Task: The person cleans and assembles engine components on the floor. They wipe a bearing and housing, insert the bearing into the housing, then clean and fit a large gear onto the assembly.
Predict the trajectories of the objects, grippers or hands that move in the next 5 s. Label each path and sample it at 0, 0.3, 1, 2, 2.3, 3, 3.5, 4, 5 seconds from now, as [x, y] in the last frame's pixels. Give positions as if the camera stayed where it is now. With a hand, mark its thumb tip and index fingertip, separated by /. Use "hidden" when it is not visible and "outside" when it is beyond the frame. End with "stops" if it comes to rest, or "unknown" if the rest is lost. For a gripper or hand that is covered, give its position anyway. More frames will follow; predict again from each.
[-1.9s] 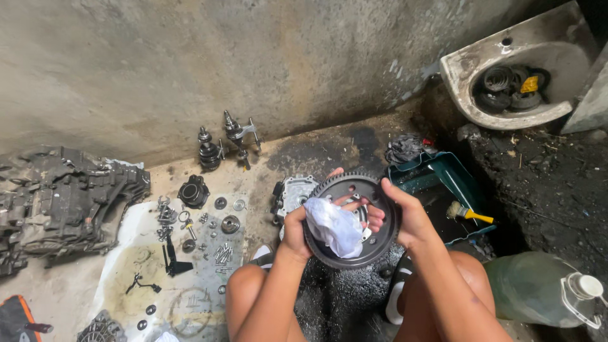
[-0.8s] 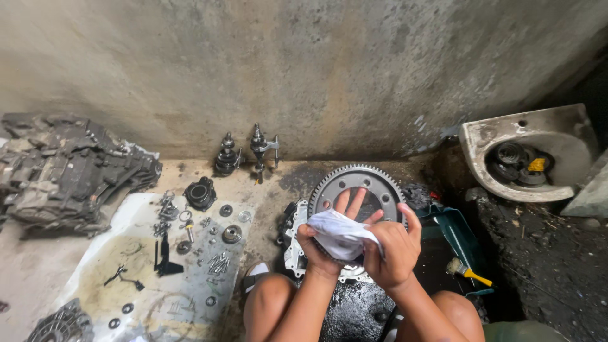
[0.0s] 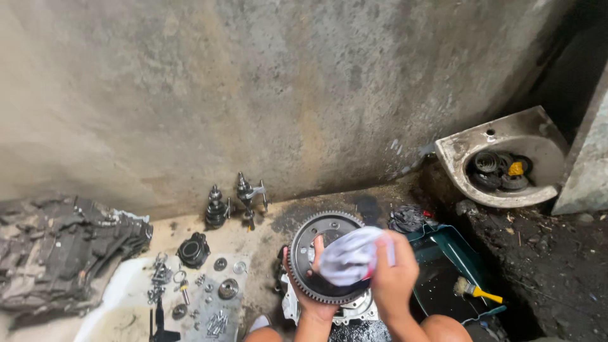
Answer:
large steel ring gear: [331, 257] [331, 254] [324, 249] [320, 252] [323, 253] [327, 254] [330, 263] [352, 281] [354, 270]
white wiping rag: [353, 255] [331, 220] [309, 279] [295, 287] [342, 236] [351, 250] [337, 301] [403, 319] [426, 231]
left hand: [287, 255]/[322, 232] [306, 241]/[331, 227] [276, 247]/[317, 227] [268, 251]/[312, 223] [273, 246]/[316, 220] [279, 245]/[318, 229] [270, 256]/[317, 230] [289, 240]/[340, 234] [317, 267]/[345, 233]
right hand: [382, 238]/[381, 233] [341, 236]/[340, 220] [312, 307]/[297, 292] [301, 292]/[297, 275] [354, 249]/[341, 233] [360, 259]/[351, 251] [336, 315]/[336, 294] [416, 262]/[380, 268] [438, 206]/[437, 209]

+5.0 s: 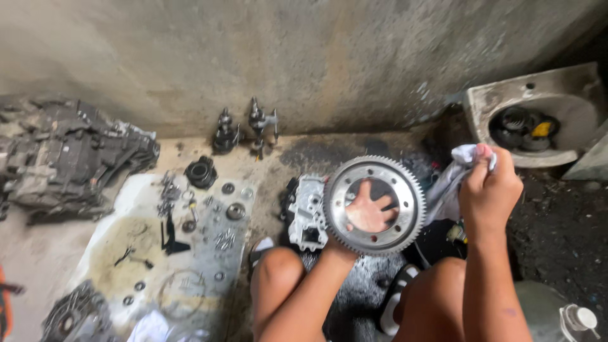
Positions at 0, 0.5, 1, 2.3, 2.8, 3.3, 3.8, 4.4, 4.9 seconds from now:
large steel ring gear: [374, 205] [353, 195] [351, 199] [344, 192] [342, 195] [349, 206] [335, 191] [343, 195] [342, 196]
white wiping rag: [458, 176] [508, 141] [370, 170] [318, 192] [370, 177] [350, 159] [347, 226] [333, 173] [379, 190]
left hand: [336, 199]/[371, 168] [324, 195]/[351, 162] [312, 175]/[360, 163] [300, 177]/[335, 167] [299, 173]/[345, 161] [312, 176]/[350, 168] [302, 174]/[333, 161] [305, 171]/[341, 166] [293, 172]/[347, 158]
right hand: [480, 150]/[475, 154] [562, 106]/[532, 114] [368, 188]/[360, 166] [317, 213]/[316, 190] [380, 192]/[372, 173] [355, 186]/[348, 163] [356, 246]/[355, 220] [345, 191]/[344, 170] [385, 218]/[383, 205]

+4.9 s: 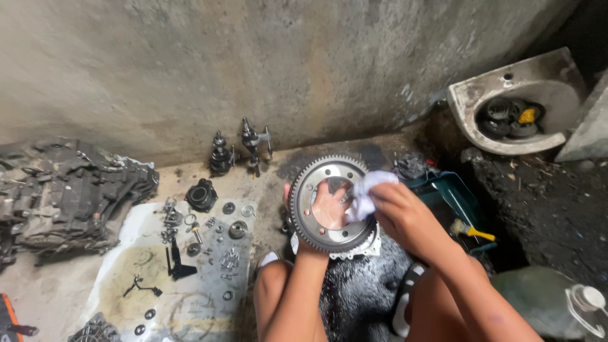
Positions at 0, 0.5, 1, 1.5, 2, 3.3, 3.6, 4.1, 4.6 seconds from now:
large steel ring gear: [333, 203] [333, 200] [347, 206] [341, 201] [372, 192] [365, 215] [360, 217] [342, 207] [353, 208]
white wiping rag: [368, 193] [355, 229] [346, 176] [337, 240] [413, 192] [343, 210] [339, 194] [363, 234] [330, 218]
left hand: [285, 185]/[334, 166] [282, 185]/[326, 167] [305, 184]/[346, 176] [298, 188]/[341, 171] [317, 181]/[343, 185] [325, 193]/[359, 190] [320, 190]/[352, 184] [300, 186]/[341, 176] [306, 191]/[345, 179]
right hand: [377, 219]/[373, 207] [365, 250]/[353, 232] [351, 202]/[339, 185] [337, 262]/[343, 228] [422, 184]/[406, 198] [354, 234]/[337, 216] [354, 212]/[341, 193] [369, 258]/[366, 233] [340, 230]/[330, 207]

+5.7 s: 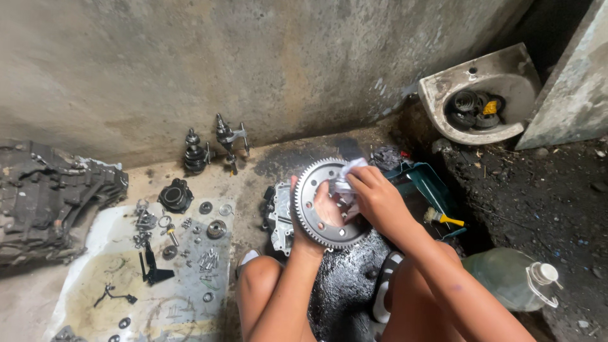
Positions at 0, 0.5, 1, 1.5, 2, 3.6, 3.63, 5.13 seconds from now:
large steel ring gear: [335, 203] [331, 201] [320, 197] [322, 209] [351, 205] [273, 183] [272, 183] [330, 277]
white wiping rag: [349, 177] [305, 232] [344, 213] [312, 178] [335, 150] [188, 292] [179, 306] hidden
left hand: [294, 178]/[332, 169] [289, 187]/[326, 181] [273, 182]/[316, 169] [290, 183]/[316, 173] [304, 182]/[348, 170] [284, 186]/[286, 201] [284, 186]/[285, 200] [318, 265]/[308, 259]
right hand: [357, 195]/[346, 179] [317, 243]/[305, 216] [351, 235]/[345, 212] [321, 193]/[311, 169] [348, 152]/[347, 145] [209, 297]/[184, 298] [203, 293]/[181, 295] [342, 271]/[339, 287]

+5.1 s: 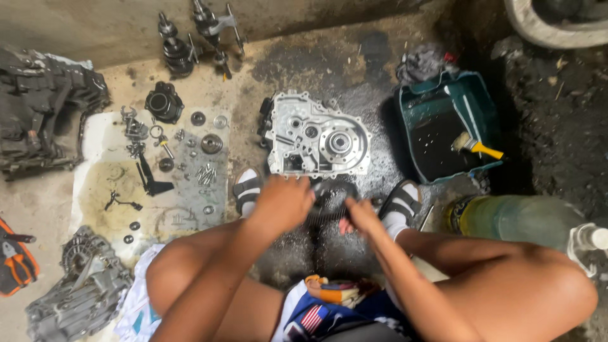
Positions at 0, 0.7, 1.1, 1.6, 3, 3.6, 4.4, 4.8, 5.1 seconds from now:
large steel ring gear: [331, 201] [342, 145] [343, 146] [343, 147] [343, 169] stops
left hand: [313, 197]/[304, 187] [300, 164]/[290, 159] [306, 166]/[296, 157] [305, 167]/[293, 162] [323, 163]/[314, 159] [324, 166]/[314, 163] [323, 169]/[316, 164] [323, 170]/[315, 167] [325, 165]/[318, 163]
right hand: [345, 197]/[339, 212] [350, 149]/[349, 148] [344, 154]/[338, 161] [342, 161]/[340, 171] [365, 174]/[380, 173] [365, 172]/[377, 171] [353, 196]/[355, 182] [338, 206]/[346, 196] [341, 204]/[344, 188]

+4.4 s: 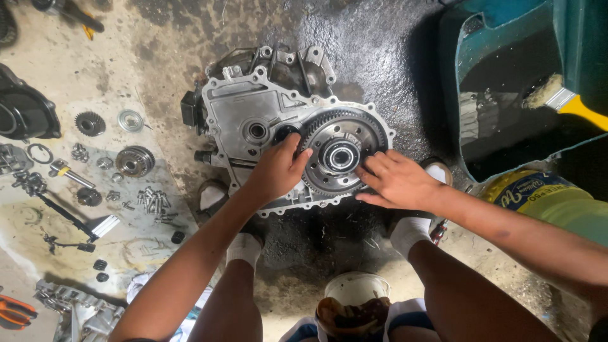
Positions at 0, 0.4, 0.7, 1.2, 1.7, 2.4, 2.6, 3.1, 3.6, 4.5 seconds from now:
left hand: [309, 154]/[298, 144] [310, 157]/[297, 151] [312, 156]/[301, 150] [305, 167]/[298, 150] [312, 146]/[305, 132] [317, 142]/[315, 127] [309, 142]/[315, 124] [314, 136]/[320, 114] [316, 135]/[321, 112] [309, 154]/[300, 135]
right hand: [361, 196]/[360, 170] [339, 203]/[348, 182] [343, 205]/[345, 176] [365, 215]/[353, 183] [372, 189]/[365, 178] [355, 198]/[354, 177] [349, 200]/[351, 178] [343, 199]/[351, 178] [345, 214]/[345, 203] [364, 129]/[386, 121]

